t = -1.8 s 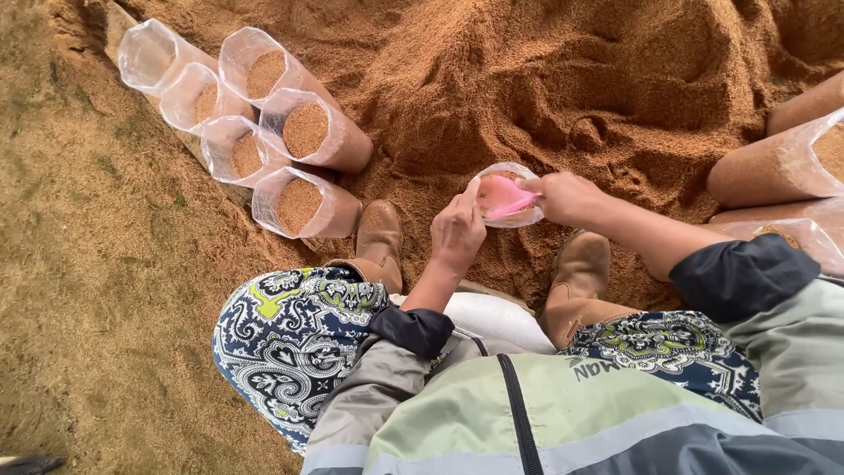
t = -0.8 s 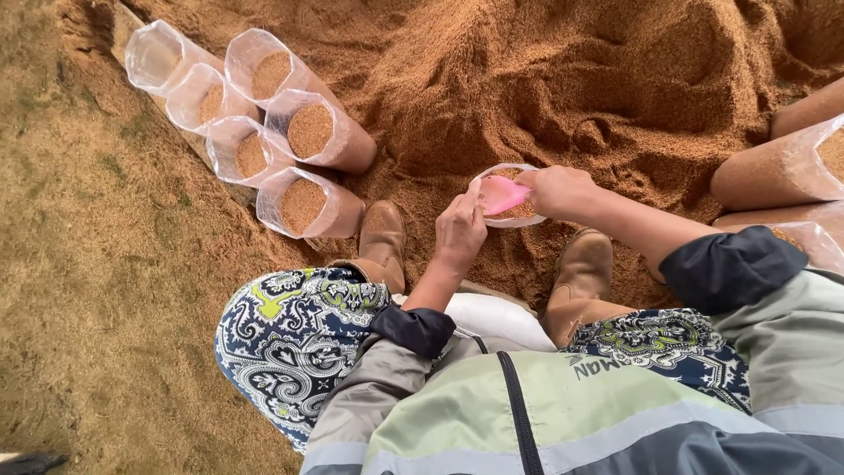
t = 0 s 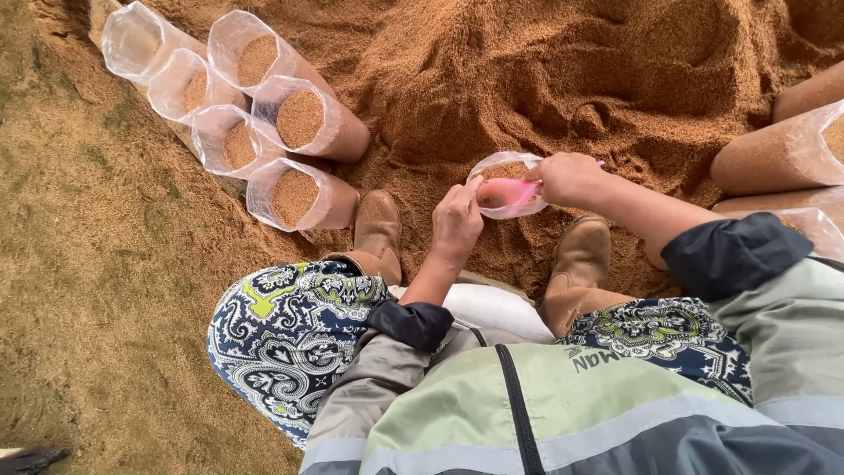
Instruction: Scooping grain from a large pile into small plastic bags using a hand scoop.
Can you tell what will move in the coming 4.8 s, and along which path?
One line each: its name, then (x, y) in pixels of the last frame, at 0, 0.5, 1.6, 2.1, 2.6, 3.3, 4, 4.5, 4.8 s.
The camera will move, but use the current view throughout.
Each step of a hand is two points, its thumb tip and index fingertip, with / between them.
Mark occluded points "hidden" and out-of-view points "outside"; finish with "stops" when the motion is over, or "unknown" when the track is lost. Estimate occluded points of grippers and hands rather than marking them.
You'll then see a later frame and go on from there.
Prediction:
pink plastic scoop: (512, 193) (518, 192) (521, 195) (512, 196) (500, 191) (505, 181) (509, 176) (507, 134) (483, 145)
left hand: (472, 192)/(482, 177) (510, 216)/(506, 223) (471, 197)/(468, 172) (468, 195)/(466, 160) (468, 193)/(468, 162) (469, 197)/(469, 163) (467, 198)/(471, 166) (480, 190)/(481, 173) (500, 194)/(479, 161)
right hand: (534, 190)/(525, 181) (539, 186)/(531, 179) (544, 184)/(534, 182) (535, 187)/(527, 182) (523, 191)/(514, 184) (526, 182)/(527, 180) (531, 180)/(542, 187) (541, 154)/(537, 159) (496, 186)/(494, 186)

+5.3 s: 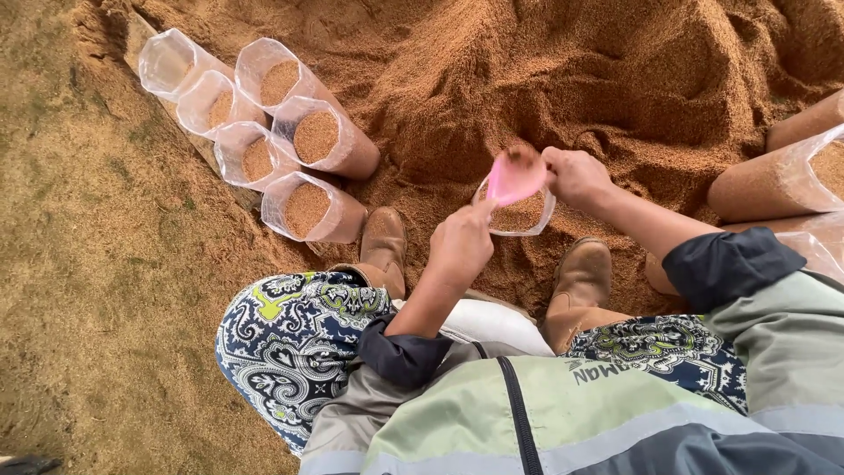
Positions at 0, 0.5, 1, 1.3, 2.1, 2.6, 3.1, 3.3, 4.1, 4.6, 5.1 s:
pink plastic scoop: (513, 181) (507, 193) (515, 195) (516, 197) (508, 212) (503, 201) (507, 211) (507, 211) (509, 215) (509, 212) (516, 205)
left hand: (481, 218)/(495, 204) (491, 224)/(494, 213) (500, 228)/(502, 217) (496, 234)/(500, 220) (479, 249)/(495, 241) (471, 240)/(485, 225) (476, 247)/(493, 239) (474, 246)/(493, 240) (471, 235)/(495, 224) (474, 239)/(490, 235) (489, 239)/(507, 221)
right hand: (545, 180)/(548, 178) (540, 178)/(542, 179) (539, 176)/(542, 180) (541, 175)/(542, 179) (541, 181)/(543, 184) (542, 174)/(543, 183) (538, 180)/(543, 182) (546, 197)/(538, 179) (548, 218)/(551, 228) stops

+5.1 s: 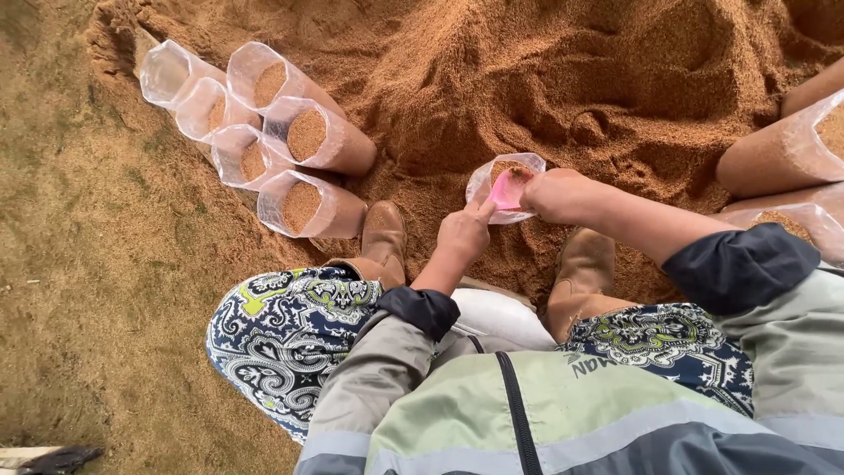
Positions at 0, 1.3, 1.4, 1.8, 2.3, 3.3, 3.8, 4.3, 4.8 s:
pink plastic scoop: (506, 191) (494, 184) (494, 183) (490, 186) (501, 180) (500, 185) (497, 184) (500, 197) (507, 201)
left hand: (480, 227)/(499, 209) (471, 214)/(479, 212) (470, 211)/(477, 212) (468, 217)/(476, 217) (496, 234)/(484, 196) (465, 201)/(456, 166) (466, 200)/(463, 166) (476, 203)/(489, 197) (473, 203)/(487, 200)
right hand: (538, 204)/(541, 213) (534, 208)/(538, 217) (533, 209)/(538, 218) (533, 207)/(535, 216) (504, 226)/(506, 229) (523, 194)/(520, 190) (516, 187)/(516, 184) (523, 191)/(520, 189) (527, 190)/(518, 185)

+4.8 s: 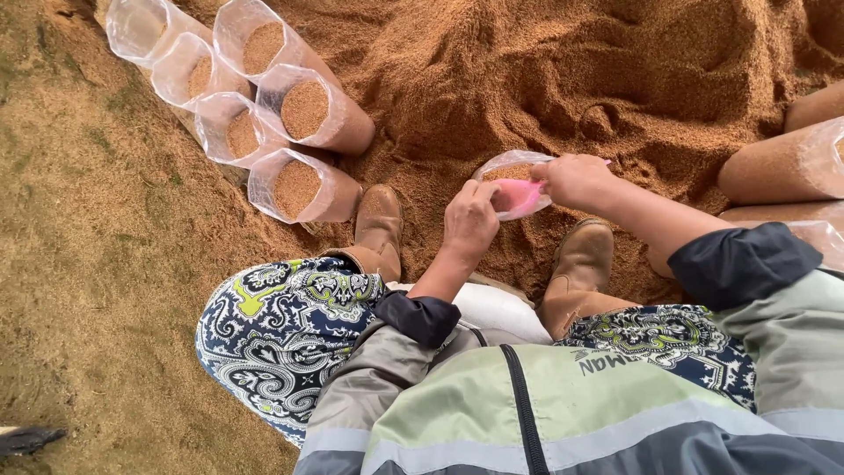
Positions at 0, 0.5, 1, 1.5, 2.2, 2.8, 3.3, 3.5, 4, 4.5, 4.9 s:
pink plastic scoop: (518, 197) (525, 195) (535, 193) (536, 183) (523, 194) (516, 188) (516, 181) (516, 178) (524, 175) (516, 193) (525, 198)
left hand: (483, 197)/(498, 195) (490, 198)/(496, 196) (519, 230)/(518, 234) (525, 225)/(518, 232) (489, 192)/(478, 168) (486, 188)/(477, 174) (490, 191)/(485, 173) stops
right hand: (541, 188)/(531, 181) (547, 185)/(537, 180) (552, 180)/(541, 176) (557, 170)/(548, 170) (553, 192)/(541, 186) (546, 188)/(536, 182) (535, 186)/(534, 179) (542, 182)/(537, 184) (549, 181)/(550, 184) (541, 189)/(536, 188) (551, 187)/(541, 185)

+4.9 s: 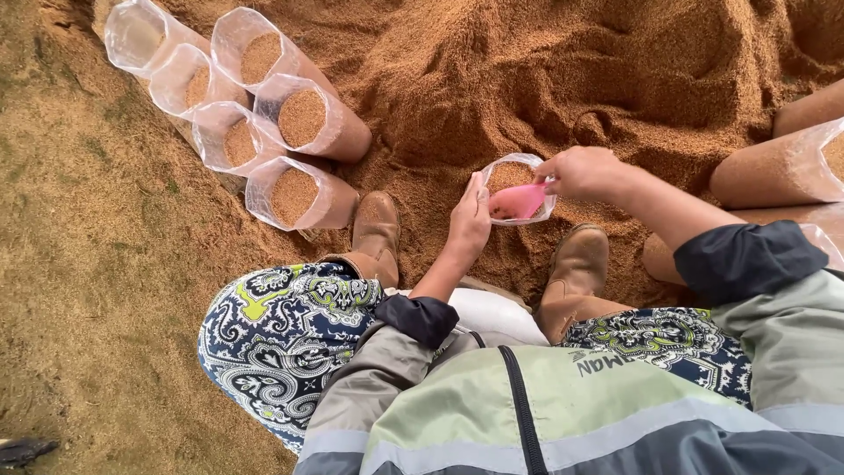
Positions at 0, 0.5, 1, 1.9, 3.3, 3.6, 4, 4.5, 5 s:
pink plastic scoop: (521, 199) (523, 190) (515, 187) (517, 177) (534, 192) (529, 182) (497, 143) (521, 170) (517, 204)
left hand: (486, 189)/(480, 172) (488, 191)/(477, 175) (481, 190)/(475, 172) (483, 188)/(479, 169) (488, 192)/(484, 170) (489, 188)/(480, 170) (531, 193)/(511, 165) (491, 199)/(497, 166) (495, 221)/(502, 212)
right hand: (546, 188)/(536, 186) (553, 177)/(544, 174) (545, 181)/(532, 175) (538, 177)/(533, 171) (556, 178)/(543, 175) (552, 168)/(544, 169) (502, 175)/(499, 171) (538, 192)/(565, 197) (551, 193)/(567, 209)

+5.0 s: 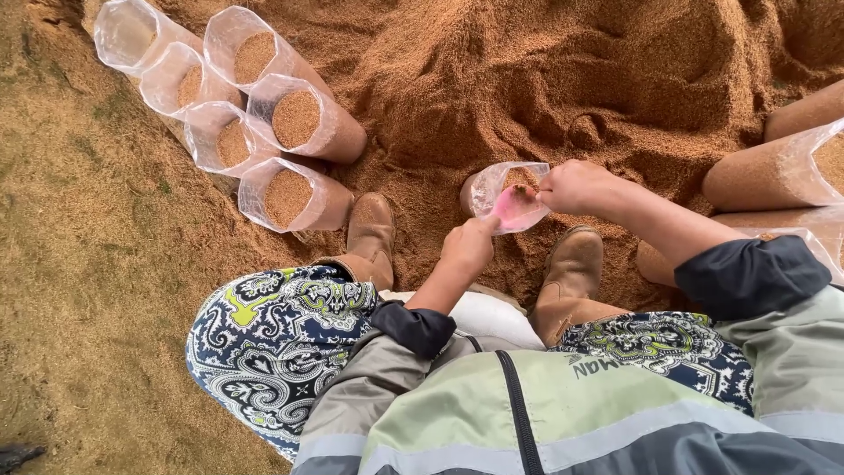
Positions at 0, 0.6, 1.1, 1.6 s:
pink plastic scoop: (513, 207) (511, 200) (509, 188) (501, 184)

